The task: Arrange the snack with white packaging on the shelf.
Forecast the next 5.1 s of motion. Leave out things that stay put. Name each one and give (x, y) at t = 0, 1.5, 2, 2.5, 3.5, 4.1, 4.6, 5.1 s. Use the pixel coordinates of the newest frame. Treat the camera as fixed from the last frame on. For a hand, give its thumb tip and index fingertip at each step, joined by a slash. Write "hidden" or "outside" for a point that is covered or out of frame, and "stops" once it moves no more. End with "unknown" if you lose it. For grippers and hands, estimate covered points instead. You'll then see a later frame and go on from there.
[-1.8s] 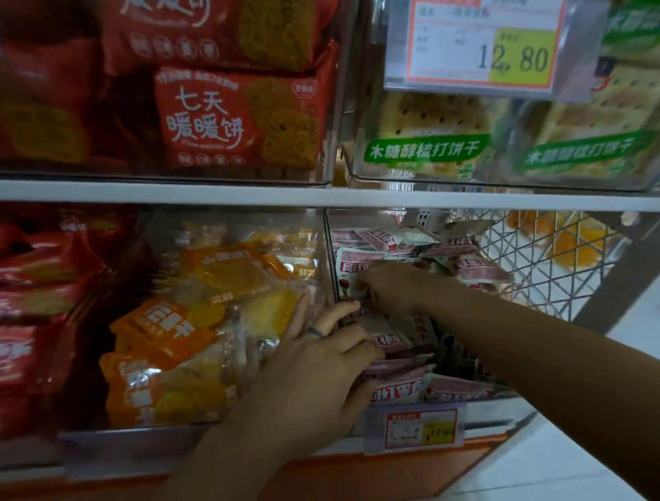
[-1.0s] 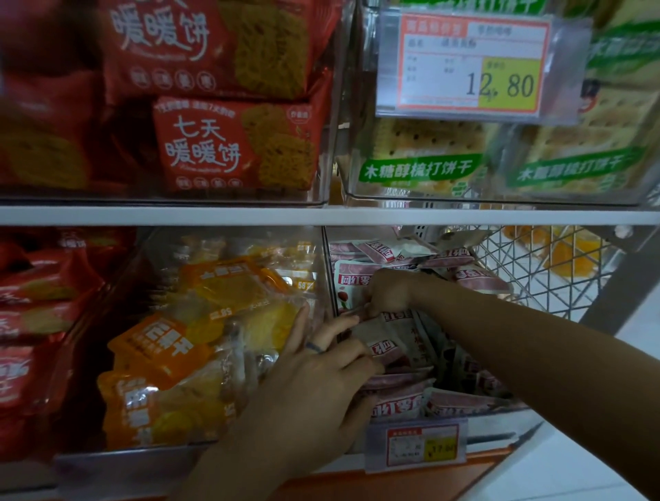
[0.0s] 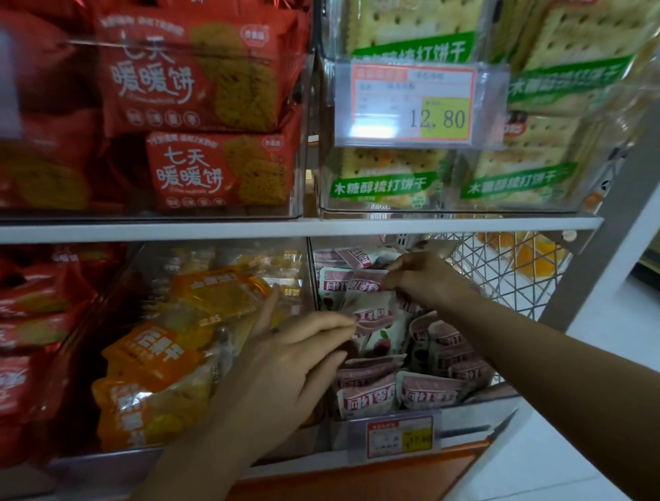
white and pink snack packet: (375, 324) (383, 285) (341, 299) (355, 317) (348, 321) (350, 325) (373, 311) (366, 316)
left hand: (344, 349)/(357, 330) (354, 371)/(352, 368) (354, 372)/(361, 339) (346, 317)/(348, 288) (322, 310)/(342, 296) (335, 297)/(362, 285) (376, 321)/(384, 295) (349, 324)/(363, 300)
right hand: (382, 283)/(387, 288) (405, 273)/(396, 267) (367, 305)/(358, 295) (363, 295)/(365, 297) (364, 329)/(369, 326) (400, 288)/(398, 269) (431, 311)/(427, 307) (430, 292)/(424, 286)

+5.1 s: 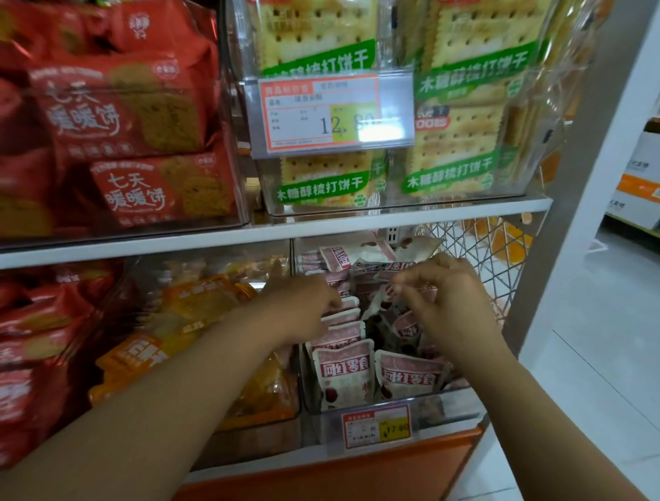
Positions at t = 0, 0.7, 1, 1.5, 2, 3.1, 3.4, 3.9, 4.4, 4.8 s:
white and pink snack packet: hidden hidden (399, 273) (399, 273) (399, 273) (419, 242) (372, 275) (343, 297) (304, 328) (321, 372)
white and pink snack packet: hidden hidden hidden hidden hidden (430, 272) (393, 323) (376, 365) (431, 317) (391, 384)
left hand: (329, 322)/(343, 298) (334, 314)/(348, 299) (354, 368)/(358, 334) (336, 369)/(363, 351) (389, 307)/(392, 283) (405, 272)/(410, 266) (376, 328)/(370, 304) (327, 346)/(311, 311) (272, 324)/(265, 304) (307, 336)/(321, 331)
right hand: (400, 285)/(393, 280) (339, 335)/(330, 328) (399, 346)/(393, 347) (420, 368)/(413, 378) (443, 335)/(419, 323) (458, 303)/(454, 280) (406, 341)/(398, 296) (372, 363)/(382, 316) (442, 337)/(437, 303) (422, 372)/(405, 352)

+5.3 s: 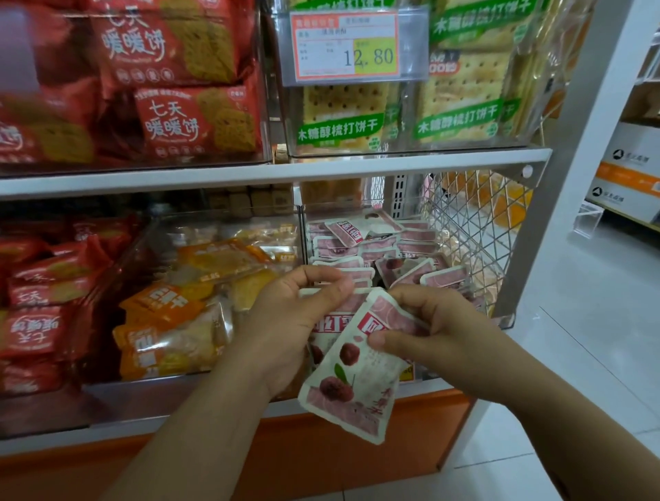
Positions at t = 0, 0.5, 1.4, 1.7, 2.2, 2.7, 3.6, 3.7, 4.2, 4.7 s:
white and pink snack packet: (332, 322) (378, 243) (387, 291) (378, 304) (393, 298) hidden hidden hidden hidden hidden
white and pink snack packet: (361, 364) (388, 278) (407, 298) (398, 310) (415, 309) hidden hidden hidden hidden hidden
left hand: (353, 284)/(350, 270) (395, 290)/(378, 222) (397, 306)/(383, 320) (381, 296)/(388, 282) (368, 289)/(383, 284) (364, 292)/(392, 287) (421, 311)/(430, 307) (423, 308)/(433, 301) (414, 274)/(400, 283) (441, 278)/(437, 291)
right hand: (373, 333)/(367, 324) (394, 274)/(393, 240) (406, 313)/(393, 290) (395, 318)/(382, 305) (424, 296)/(427, 296) (393, 306)/(376, 314) (450, 292)/(432, 274) (433, 286)/(421, 254) (440, 288)/(434, 262) (452, 289)/(433, 268)

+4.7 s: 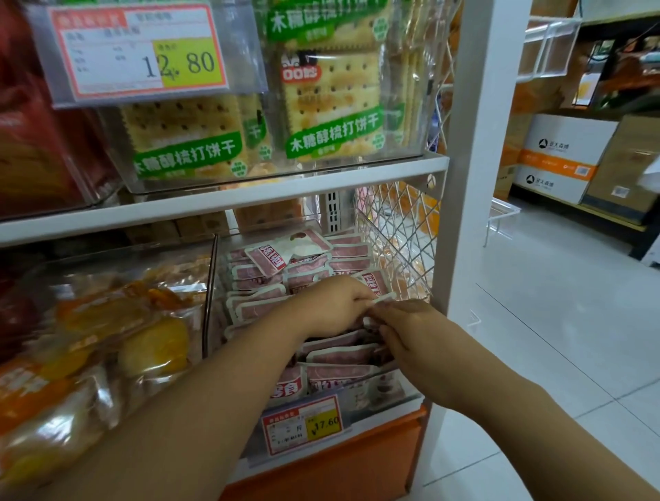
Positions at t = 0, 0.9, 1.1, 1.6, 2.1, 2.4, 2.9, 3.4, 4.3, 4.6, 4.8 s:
white and pink snack packet: (343, 308) (350, 296) (340, 295) (327, 259) (350, 307) (347, 320) (378, 321) hidden hidden hidden hidden
white and pink snack packet: (288, 252) (288, 252) (288, 252) (288, 252) (288, 252) (288, 252) (288, 252) (288, 252) (303, 254) (319, 262) (316, 264)
left hand: (370, 300)/(369, 313) (359, 294)/(355, 285) (337, 286)/(339, 274) (310, 252)/(307, 238) (334, 303)/(359, 283) (326, 299)/(333, 282) (340, 269)/(339, 272) (325, 257)/(342, 255) (306, 283)/(294, 286) (318, 283)/(307, 282) (314, 257)/(304, 237)
right hand: (376, 316)/(357, 293) (366, 314)/(351, 296) (363, 317)/(347, 302) (357, 320)/(357, 318) (371, 306)/(367, 280) (378, 302)/(366, 298) (390, 282)/(385, 284) (381, 292)/(365, 285) (360, 298)/(355, 291) (358, 301)/(352, 296) (359, 297)/(351, 297)

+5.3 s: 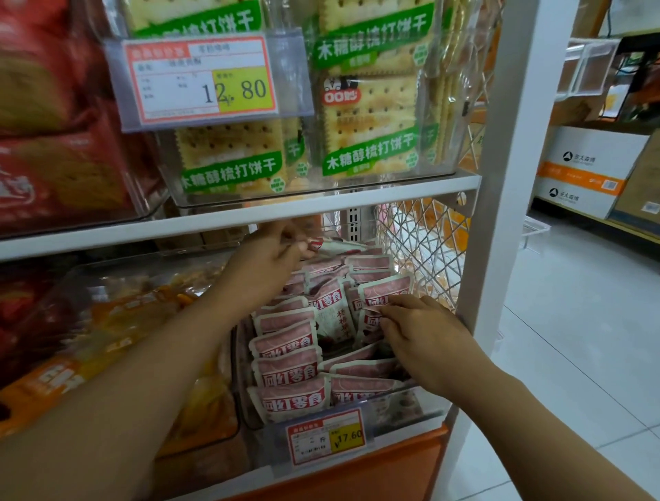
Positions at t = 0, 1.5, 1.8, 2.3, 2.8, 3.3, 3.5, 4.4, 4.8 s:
white and pink snack packet: (384, 297) (403, 330) (388, 309) hidden hidden hidden hidden hidden hidden
white and pink snack packet: hidden hidden hidden hidden (363, 276) (367, 273) (368, 258) hidden hidden
left hand: (303, 246)/(305, 247) (359, 361)/(375, 332) (341, 338)/(348, 319) (387, 313)/(396, 306) (384, 338)/(395, 304) (382, 322)/(378, 287) (371, 304)/(363, 269) (290, 380)/(282, 379) (344, 313)/(334, 293)
right hand: (382, 310)/(373, 306) (426, 371)/(388, 339) (389, 342)/(372, 307) (408, 305)/(391, 264) (372, 285)/(365, 279) (389, 247)/(386, 247) (406, 247)/(409, 248) (346, 373)/(366, 384) (400, 344)/(374, 306)

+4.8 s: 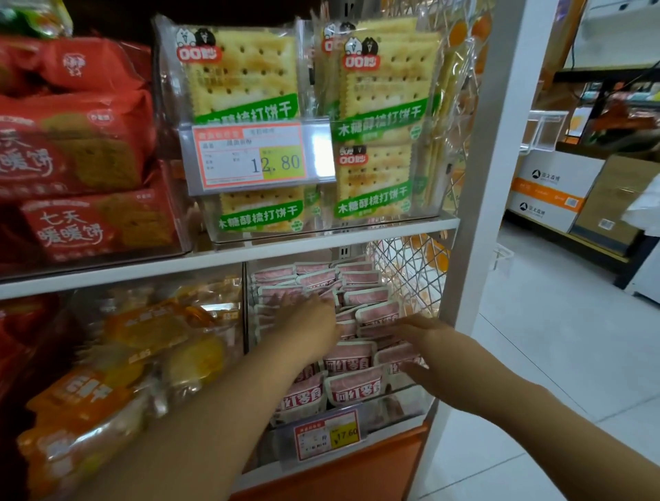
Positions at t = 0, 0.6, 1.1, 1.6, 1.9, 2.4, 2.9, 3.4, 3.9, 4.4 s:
left hand: (341, 325)/(331, 306) (309, 330)/(357, 310) (324, 316)/(342, 311) (345, 323)/(332, 333) (336, 326)/(346, 320) (326, 321)/(344, 323) (299, 312)/(320, 294) (288, 319)/(302, 296) (274, 320)/(303, 296) (274, 320)/(302, 294)
right hand: (391, 354)/(369, 320) (396, 346)/(370, 329) (365, 318)/(362, 312) (373, 310)/(372, 311) (379, 306)/(371, 310) (382, 300)/(381, 301) (333, 294)/(315, 291) (323, 310)/(313, 292) (335, 307)/(338, 307) (330, 308)/(333, 315)

